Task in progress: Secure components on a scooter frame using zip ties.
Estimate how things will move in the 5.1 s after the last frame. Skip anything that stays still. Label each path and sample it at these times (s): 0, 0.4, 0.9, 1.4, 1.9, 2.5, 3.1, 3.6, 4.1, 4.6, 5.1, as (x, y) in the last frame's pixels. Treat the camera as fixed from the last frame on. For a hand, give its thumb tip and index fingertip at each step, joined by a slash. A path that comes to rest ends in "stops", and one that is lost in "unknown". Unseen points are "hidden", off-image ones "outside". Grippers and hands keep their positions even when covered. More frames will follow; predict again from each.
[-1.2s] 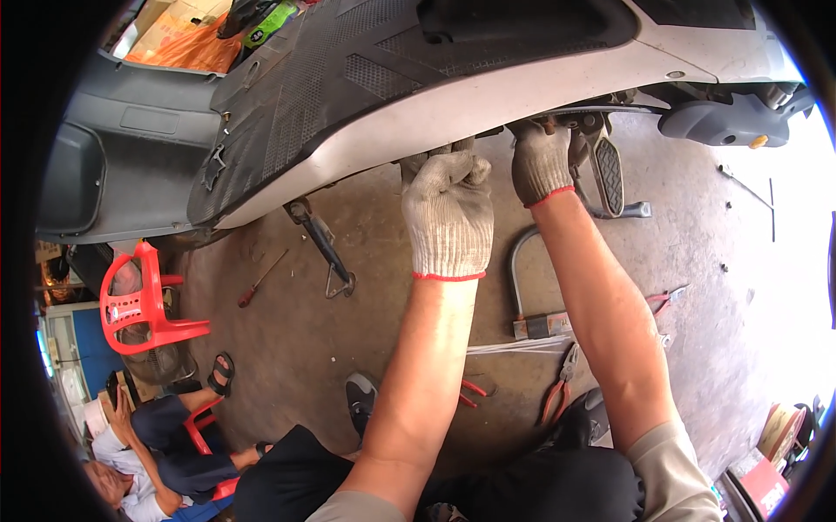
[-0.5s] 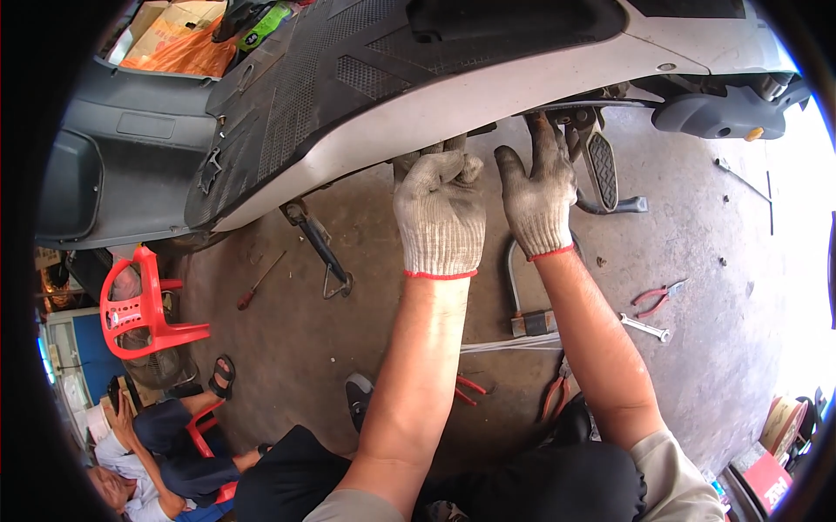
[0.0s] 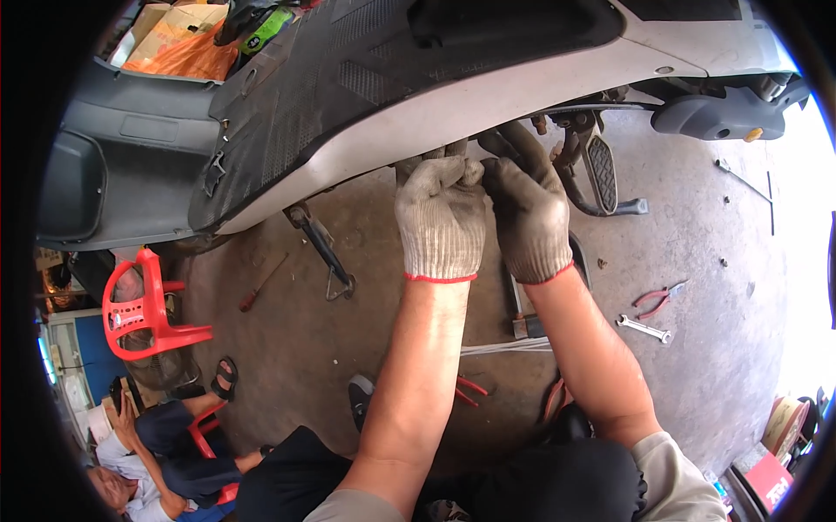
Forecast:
left hand: (452, 166)/(445, 139) (448, 164)/(440, 132) (444, 172)/(445, 155) (444, 177)/(449, 147) (442, 174)/(448, 151) (445, 178)/(455, 165) (445, 177)/(449, 156) (449, 176)/(446, 146) (445, 187)/(433, 140) (454, 188)/(430, 134) (455, 194)/(426, 138)
right hand: (504, 167)/(503, 123) (490, 156)/(479, 113) (480, 166)/(461, 124) (471, 166)/(453, 136) (462, 160)/(456, 131) (469, 155)/(456, 129) (470, 156)/(458, 129) (461, 162)/(458, 134) (467, 160)/(456, 133) (468, 167)/(455, 131) (458, 165)/(454, 136)

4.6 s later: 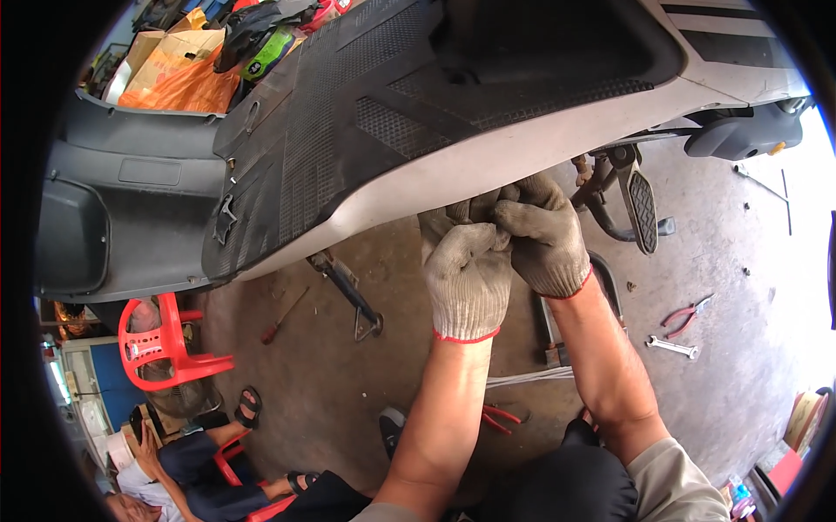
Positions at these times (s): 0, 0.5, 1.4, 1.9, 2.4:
left hand: (490, 234)/(461, 174) (491, 238)/(455, 176) (456, 244)/(446, 168) (459, 236)/(441, 172) (457, 234)/(434, 168)
right hand: (504, 209)/(487, 169) (492, 205)/(485, 173) (508, 223)/(484, 165) (489, 218)/(475, 178) (548, 242)/(536, 199)

